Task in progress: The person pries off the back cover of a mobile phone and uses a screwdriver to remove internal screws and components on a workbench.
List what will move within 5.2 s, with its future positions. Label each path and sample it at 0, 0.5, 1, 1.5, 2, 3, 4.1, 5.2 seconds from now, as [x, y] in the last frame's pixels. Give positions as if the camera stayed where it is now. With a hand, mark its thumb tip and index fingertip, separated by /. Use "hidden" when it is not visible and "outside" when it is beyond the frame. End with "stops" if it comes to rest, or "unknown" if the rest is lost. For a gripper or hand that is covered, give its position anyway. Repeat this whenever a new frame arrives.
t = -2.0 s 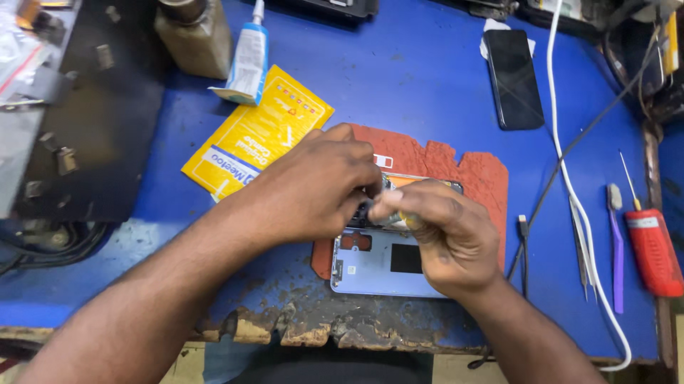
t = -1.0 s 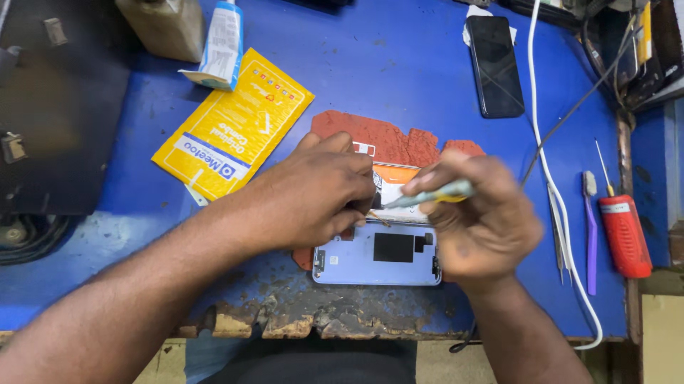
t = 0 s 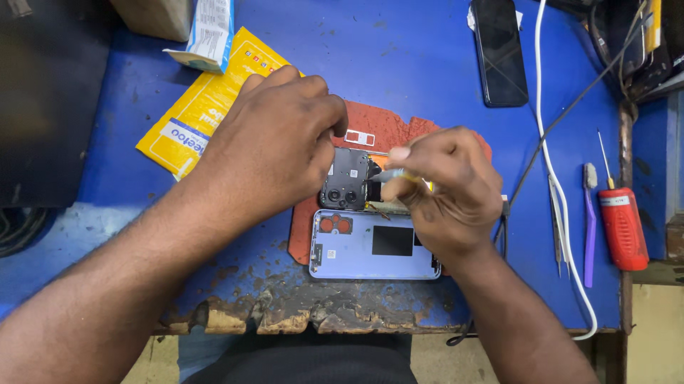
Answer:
grey-green precision screwdriver with yellow band: [393, 174] [390, 167] [392, 159] [391, 158] [393, 161] [423, 171] [412, 138] [385, 139]
left hand: [323, 139]/[332, 133] [320, 140]/[332, 132] [322, 147]/[332, 135] [325, 150]/[333, 138] [324, 152]/[332, 140] [323, 148]/[335, 138] [323, 142]/[332, 130] [330, 151]/[325, 147]
right hand: [391, 179]/[402, 144] [386, 171]/[386, 139] [395, 163]/[391, 137] [396, 165]/[395, 134] [376, 175]/[396, 123] [427, 181]/[424, 158] [391, 150]/[434, 105] [386, 129]/[382, 103]

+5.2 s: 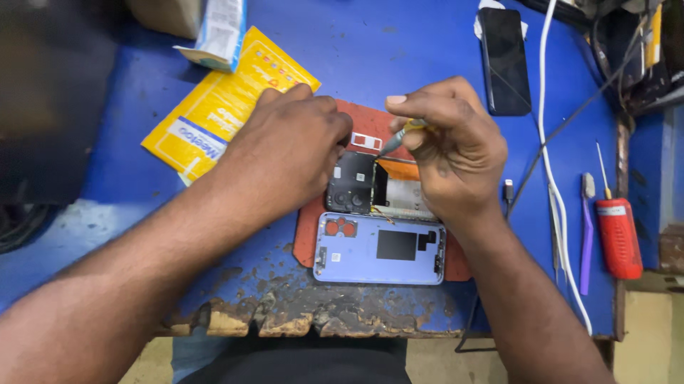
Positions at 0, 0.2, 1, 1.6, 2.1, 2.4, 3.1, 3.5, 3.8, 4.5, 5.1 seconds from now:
grey-green precision screwdriver with yellow band: [398, 140] [404, 139] [409, 133] [409, 137] [442, 130] [404, 173] [421, 125] [406, 131] [390, 143] [392, 126] [391, 127]
right hand: [400, 130]/[398, 104] [411, 129]/[405, 104] [409, 138]/[413, 93] [388, 154]/[414, 94] [408, 155]/[447, 90] [389, 205]/[390, 185] [385, 146]/[447, 83] [379, 149]/[429, 97] [367, 157]/[400, 114] [392, 132]/[397, 90] [394, 125]/[396, 87]

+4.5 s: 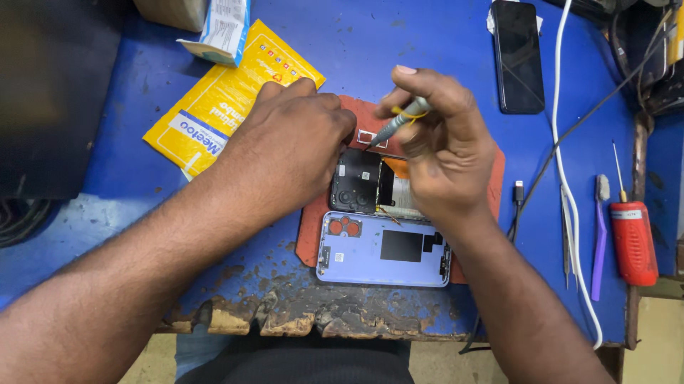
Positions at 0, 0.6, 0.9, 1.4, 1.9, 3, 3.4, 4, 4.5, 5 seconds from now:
grey-green precision screwdriver with yellow band: [395, 124] [394, 125] [391, 123] [397, 127] [442, 121] [363, 144] [368, 130] [366, 132] [368, 131] [374, 127]
right hand: [396, 130]/[400, 88] [397, 123]/[400, 84] [388, 126]/[401, 87] [374, 144]/[410, 81] [405, 137]/[473, 66] [343, 158]/[362, 105] [369, 137]/[366, 94] [367, 127]/[365, 89] [364, 136]/[364, 90] [350, 142]/[371, 83]

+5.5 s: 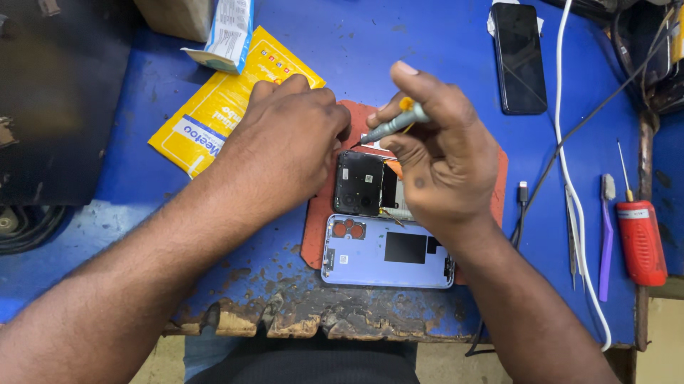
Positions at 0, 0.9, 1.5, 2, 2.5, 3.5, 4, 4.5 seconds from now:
grey-green precision screwdriver with yellow band: [389, 127] [360, 154] [375, 138] [376, 142] [359, 150] [361, 144] [366, 146] [383, 142]
right hand: [378, 133]/[403, 78] [346, 162]/[357, 119] [353, 151]/[374, 104] [352, 152]/[375, 105] [354, 153]/[352, 119] [360, 147]/[356, 109] [355, 150]/[363, 105] [369, 152]/[391, 102]

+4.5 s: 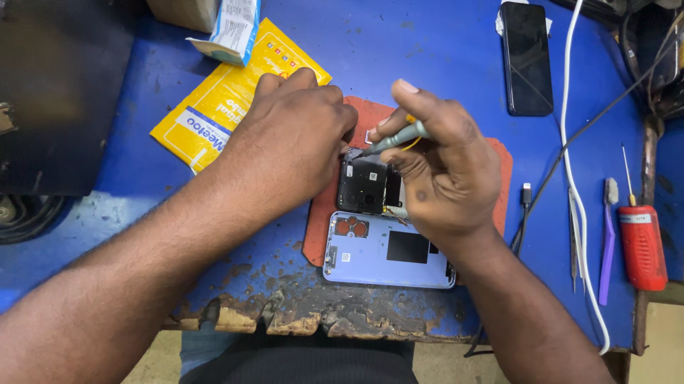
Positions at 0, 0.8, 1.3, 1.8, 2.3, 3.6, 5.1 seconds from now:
grey-green precision screwdriver with yellow band: [393, 140] [408, 134] [380, 164] [380, 177] [379, 165] [369, 171] [410, 159]
left hand: [337, 143]/[338, 140] [348, 152]/[350, 142] [340, 140]/[342, 132] [319, 170]/[311, 171] [389, 270]/[376, 262] [323, 167]/[320, 161] [341, 186]/[344, 175]
right hand: [378, 149]/[404, 99] [392, 146]/[436, 90] [359, 176]/[378, 122] [356, 189]/[369, 150] [368, 179]/[372, 137] [365, 177]/[361, 139] [403, 163]/[441, 107]

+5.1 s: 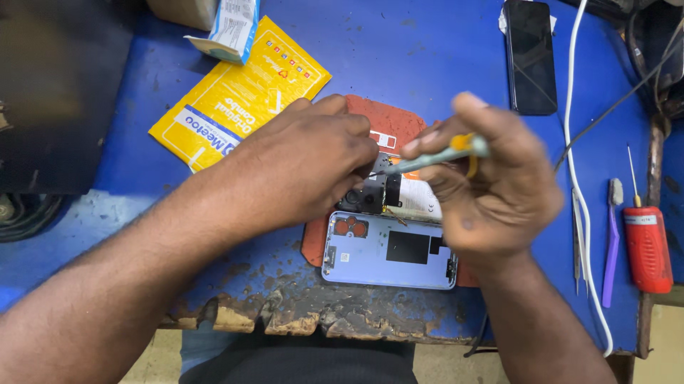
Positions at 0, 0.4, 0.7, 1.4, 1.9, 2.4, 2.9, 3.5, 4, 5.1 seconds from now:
grey-green precision screwdriver with yellow band: [430, 159] [466, 133] [428, 154] [407, 164] [404, 165] [403, 164] [402, 160] [408, 162] [400, 167] [503, 121]
left hand: [353, 184]/[356, 173] [385, 227]/[377, 208] [355, 141]/[344, 134] [352, 145]/[343, 143] [349, 142]/[353, 129] [349, 150]/[349, 143] [347, 159]/[351, 147] [349, 164]/[358, 157] [346, 161]/[351, 157] [386, 223]/[377, 201]
right hand: [421, 163]/[466, 105] [449, 134]/[513, 82] [416, 155]/[450, 100] [385, 172]/[407, 128] [384, 171]/[400, 134] [390, 169]/[389, 136] [402, 155]/[398, 128] [399, 162]/[397, 128] [393, 173]/[393, 130] [484, 120]/[569, 82]

